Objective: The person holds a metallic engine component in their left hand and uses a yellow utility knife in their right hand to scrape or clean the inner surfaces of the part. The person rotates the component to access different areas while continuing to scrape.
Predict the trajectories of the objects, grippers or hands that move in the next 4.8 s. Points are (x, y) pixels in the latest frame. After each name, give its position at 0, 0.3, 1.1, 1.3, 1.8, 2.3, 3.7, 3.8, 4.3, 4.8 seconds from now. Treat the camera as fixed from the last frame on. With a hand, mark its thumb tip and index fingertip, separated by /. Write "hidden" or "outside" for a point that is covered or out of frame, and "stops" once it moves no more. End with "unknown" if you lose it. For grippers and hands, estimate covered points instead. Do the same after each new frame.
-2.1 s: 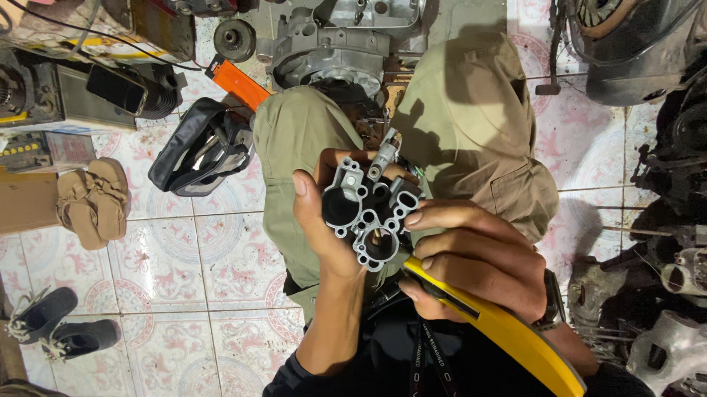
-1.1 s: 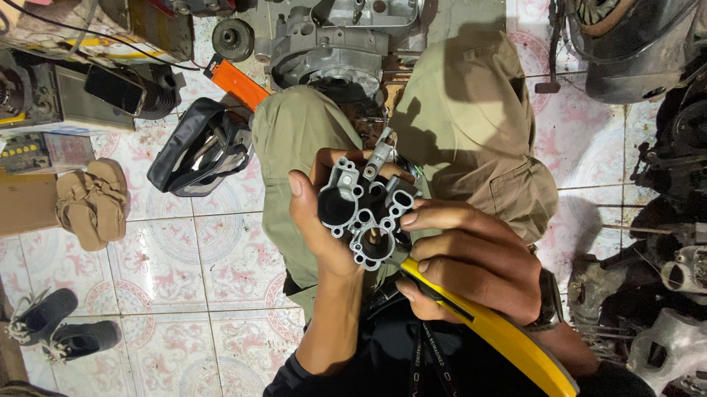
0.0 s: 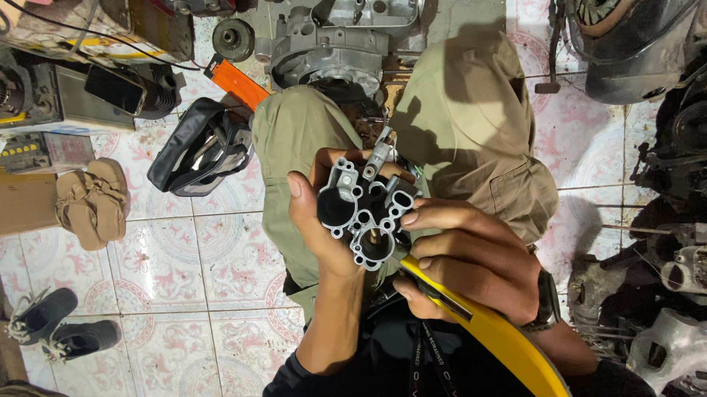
gray metal engine component: (365, 210) (364, 209) (366, 210) (367, 210) (365, 209) (364, 209) (372, 200) stops
left hand: (293, 178)/(357, 171) (294, 179)/(359, 166) (297, 178)/(359, 172) (295, 178)/(360, 171) (292, 178)/(359, 167) (292, 183)/(354, 174) (307, 168)/(358, 167) (312, 170)/(357, 171) stops
right hand: (398, 291)/(423, 270) (403, 286)/(425, 268) (401, 291)/(419, 270) (402, 296)/(420, 272) (401, 292)/(419, 270) (402, 289)/(420, 268) (395, 275)/(422, 258) (390, 270)/(418, 258) (393, 272)/(417, 256) (387, 277)/(416, 254)

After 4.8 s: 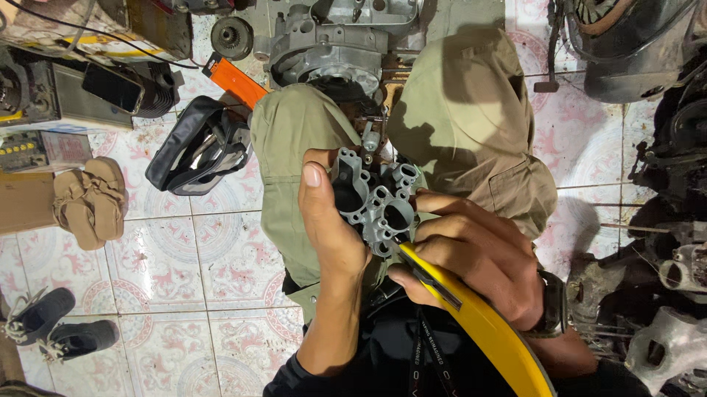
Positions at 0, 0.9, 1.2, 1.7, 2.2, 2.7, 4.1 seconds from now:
left hand: (312, 169)/(352, 174) (314, 170)/(348, 174) (313, 169)/(349, 175) (314, 167)/(348, 177) (313, 165)/(345, 178) (314, 163)/(347, 136) (317, 160)/(352, 135)
right hand: (387, 275)/(416, 252) (391, 265)/(418, 256) (396, 264)/(420, 259) (396, 264)/(423, 256) (393, 262)/(421, 253) (401, 257)/(423, 249) (405, 258)/(431, 247)

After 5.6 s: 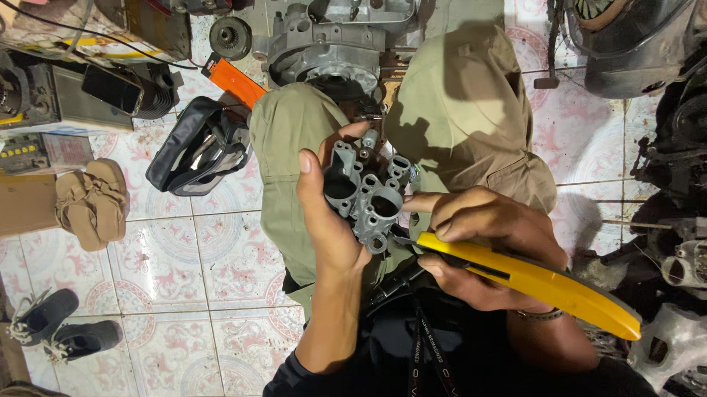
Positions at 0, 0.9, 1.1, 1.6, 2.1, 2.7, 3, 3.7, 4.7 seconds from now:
yellow utility knife: (528, 277) (515, 292) (540, 276) (495, 299) (484, 309) (483, 309) (497, 304) (495, 300) (496, 312)
left hand: (304, 156)/(364, 130) (290, 160)/(370, 125) (285, 164)/(368, 124) (288, 178)/(359, 125) (289, 178)/(357, 125) (290, 177)/(357, 124) (288, 177)/(354, 124) (279, 168)/(358, 122) (289, 160)/(376, 123)
right hand: (425, 263)/(442, 238) (419, 271)/(436, 249) (447, 260)/(468, 233) (398, 279)/(422, 252) (391, 271)/(410, 252) (386, 278)/(402, 252) (390, 289)/(412, 263) (399, 272)/(417, 255) (404, 276)/(422, 254)

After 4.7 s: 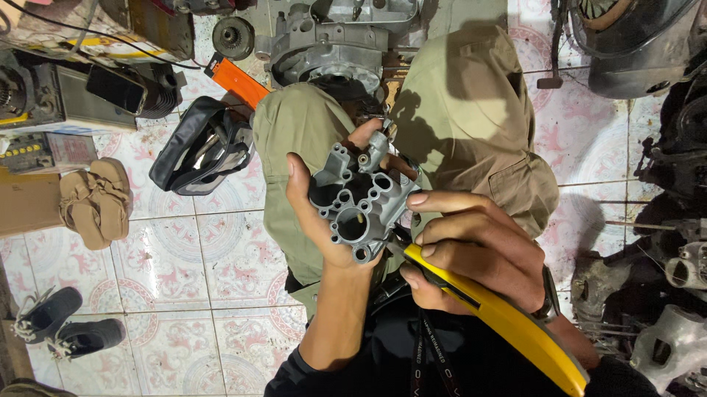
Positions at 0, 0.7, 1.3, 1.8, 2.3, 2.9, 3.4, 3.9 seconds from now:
yellow utility knife: (499, 313) (502, 310) (503, 314) (537, 303) (511, 302) (508, 295) (514, 289) (535, 269)
right hand: (407, 277)/(424, 255) (406, 270)/(425, 254) (403, 271)/(425, 252) (438, 271)/(464, 251) (404, 275)/(438, 242) (413, 255)/(422, 231) (420, 236)/(448, 232) (440, 233)/(477, 215)

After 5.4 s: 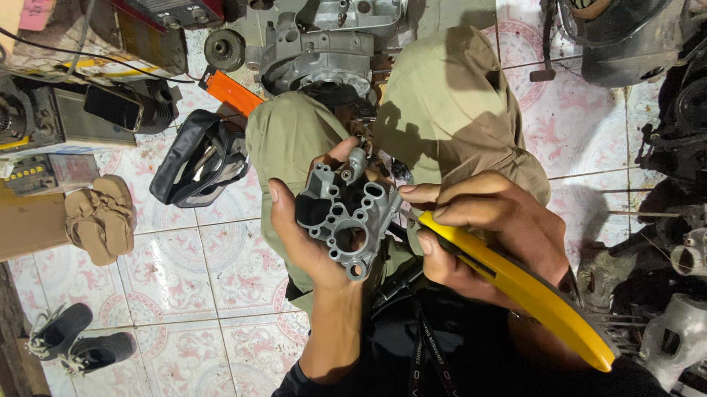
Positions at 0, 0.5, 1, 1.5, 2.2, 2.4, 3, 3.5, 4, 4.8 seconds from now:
gray metal engine component: (347, 212) (347, 212) (349, 210) (349, 209) (348, 211) (348, 211) (348, 212) (356, 210) (359, 200) (359, 200)
yellow utility knife: (517, 282) (500, 286) (506, 284) (500, 284) (505, 279) (515, 282) (526, 279) (514, 279) (530, 257) (500, 280)
left hand: (273, 187)/(351, 144) (272, 188)/(351, 145) (274, 186)/(351, 146) (276, 182)/(352, 143) (275, 184)/(351, 145) (276, 184)/(354, 145) (276, 183)/(361, 144) (288, 177)/(373, 143) (289, 179)/(358, 133) (305, 199)/(333, 138)
right hand: (419, 229)/(435, 218) (404, 239)/(414, 222) (411, 243)/(424, 223) (407, 234)/(418, 227) (411, 233)/(427, 214) (417, 240)/(434, 222) (417, 254)/(432, 227) (416, 252)/(435, 225) (440, 244)/(458, 207) (414, 236)/(430, 216)

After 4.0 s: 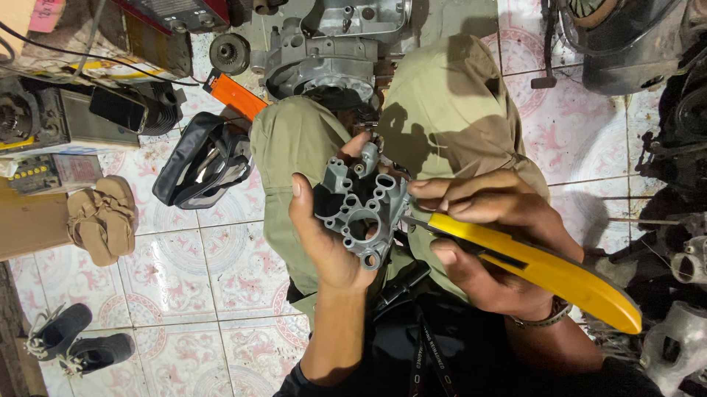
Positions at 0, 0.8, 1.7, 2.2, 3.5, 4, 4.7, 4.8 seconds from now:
yellow utility knife: (531, 261) (502, 284) (554, 247) (525, 289) (540, 254) (545, 223) (526, 237) (525, 236)
left hand: (294, 182)/(362, 137) (310, 202)/(338, 142) (324, 206)/(345, 141) (324, 209)/(333, 146) (331, 209)/(337, 150) (328, 205)/(331, 130) (316, 209)/(346, 163) (316, 210)/(347, 163)
right hand: (443, 247)/(461, 212) (417, 240)/(433, 220) (455, 235)/(463, 208) (427, 244)/(450, 227) (439, 224)/(457, 205) (450, 229)/(459, 204) (430, 238)/(439, 214) (430, 233)/(443, 211)

